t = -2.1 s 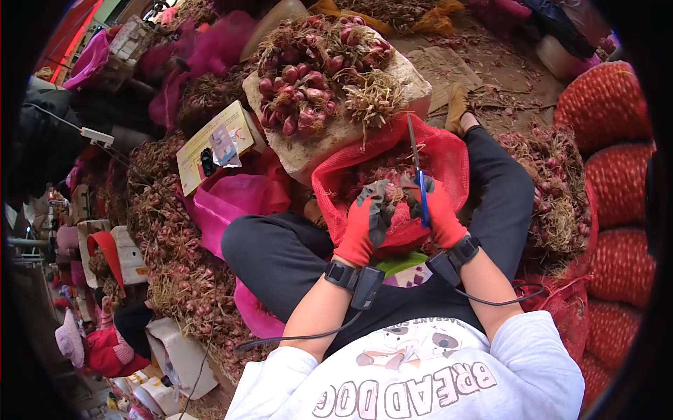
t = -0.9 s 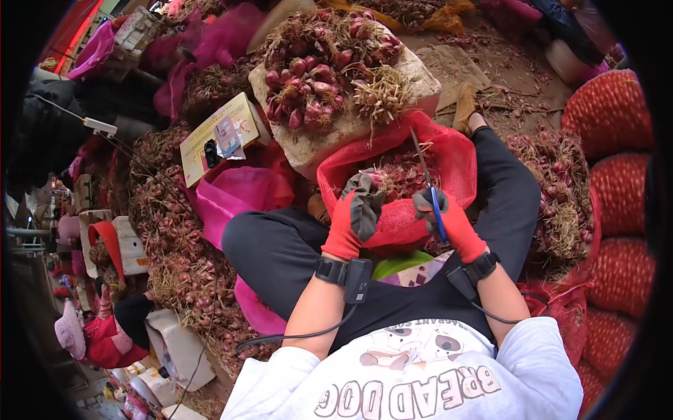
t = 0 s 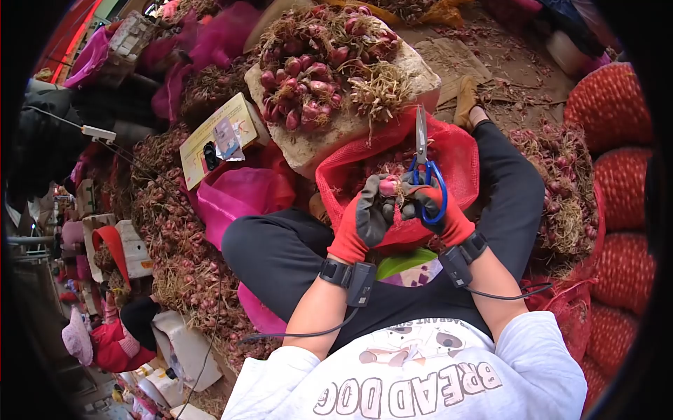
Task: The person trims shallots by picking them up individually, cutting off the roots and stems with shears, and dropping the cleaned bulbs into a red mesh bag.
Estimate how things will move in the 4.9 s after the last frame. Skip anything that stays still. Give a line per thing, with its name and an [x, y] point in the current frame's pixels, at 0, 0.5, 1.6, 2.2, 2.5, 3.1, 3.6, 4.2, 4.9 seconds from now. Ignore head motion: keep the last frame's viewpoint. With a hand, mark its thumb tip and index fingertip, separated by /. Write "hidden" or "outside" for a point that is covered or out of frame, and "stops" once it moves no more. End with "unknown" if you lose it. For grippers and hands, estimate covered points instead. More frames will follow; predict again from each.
blue-handled shears: [423, 165] [430, 169] [426, 204] [421, 209] [433, 200] [430, 169] [429, 174] [412, 198] [410, 176]
red shallot: [388, 187] [382, 189] [374, 187] [369, 182] [371, 183] [397, 187] [395, 190] [372, 185] [390, 195]
left hand: [369, 179]/[389, 181] [368, 179]/[377, 180] [379, 196]/[370, 168] [373, 191]/[364, 166] [375, 192]/[366, 163] [389, 191]/[392, 176] [380, 189]/[390, 189] [361, 181]/[370, 181] [379, 187]/[391, 183]
right hand: [413, 188]/[407, 180] [418, 178]/[409, 187] [420, 222]/[424, 222] [419, 227]/[436, 216] [428, 219]/[430, 218] [411, 183]/[404, 176] [415, 195]/[408, 189] [404, 213]/[414, 210] [399, 196]/[399, 188]

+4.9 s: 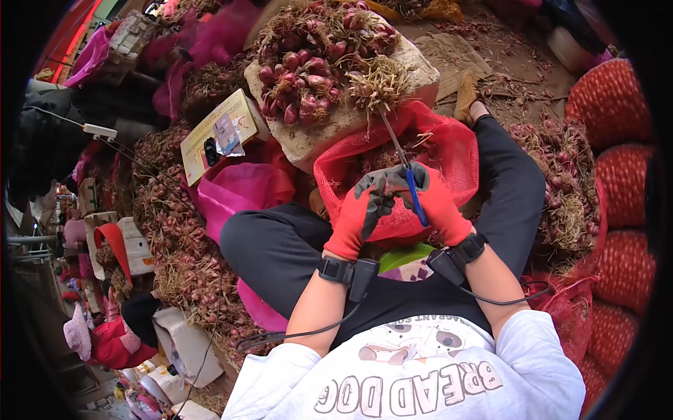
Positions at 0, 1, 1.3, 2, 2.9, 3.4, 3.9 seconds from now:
blue-handled shears: [407, 168] [416, 215] [418, 214] [422, 214] [417, 217] [417, 218] [433, 199]
red shallot: [387, 187] [363, 171] [365, 172] [370, 174] [367, 177] [372, 179] [375, 179]
left hand: [376, 179]/[389, 176] [357, 174]/[358, 158] [356, 172]/[360, 162] [366, 183]/[367, 166] [369, 179]/[369, 175] [373, 192]/[375, 187] [360, 175]/[372, 170]
right hand: [396, 188]/[397, 180] [416, 228]/[420, 232] [414, 228]/[423, 230] [421, 226]/[437, 228] [414, 228]/[423, 234] [414, 232]/[421, 237] [428, 202]/[422, 215]

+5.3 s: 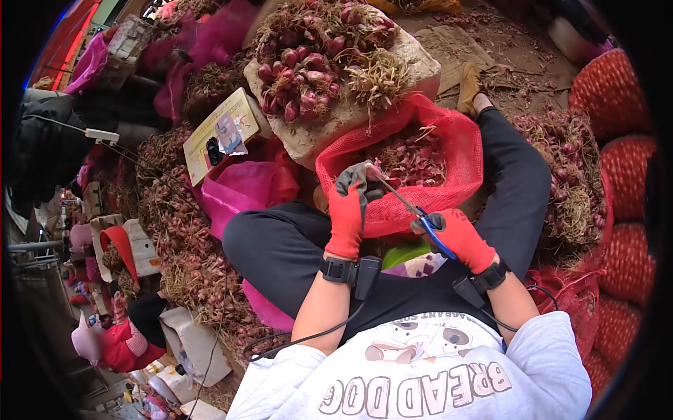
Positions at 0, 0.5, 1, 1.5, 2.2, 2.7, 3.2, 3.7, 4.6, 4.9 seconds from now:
blue-handled shears: [417, 213] [426, 206] [420, 207] [416, 212] [419, 210] [417, 204] [405, 206] [431, 209] [423, 214] [424, 213]
left hand: [357, 176]/[365, 167] [368, 176]/[367, 163] [373, 172]/[370, 163] [367, 172]/[364, 161] [372, 175]/[366, 162] [379, 170]/[371, 156] [367, 171]/[362, 156] [363, 177]/[362, 166] [364, 174]/[363, 167] [370, 184]/[371, 168]
right hand: [419, 228]/[419, 230] [426, 223]/[425, 225] [422, 227]/[423, 228] [419, 226]/[419, 227] [418, 222]/[422, 228] [419, 215]/[431, 220] [403, 218]/[406, 229] [433, 223]/[436, 234] [425, 223]/[437, 230] [428, 224]/[438, 229]

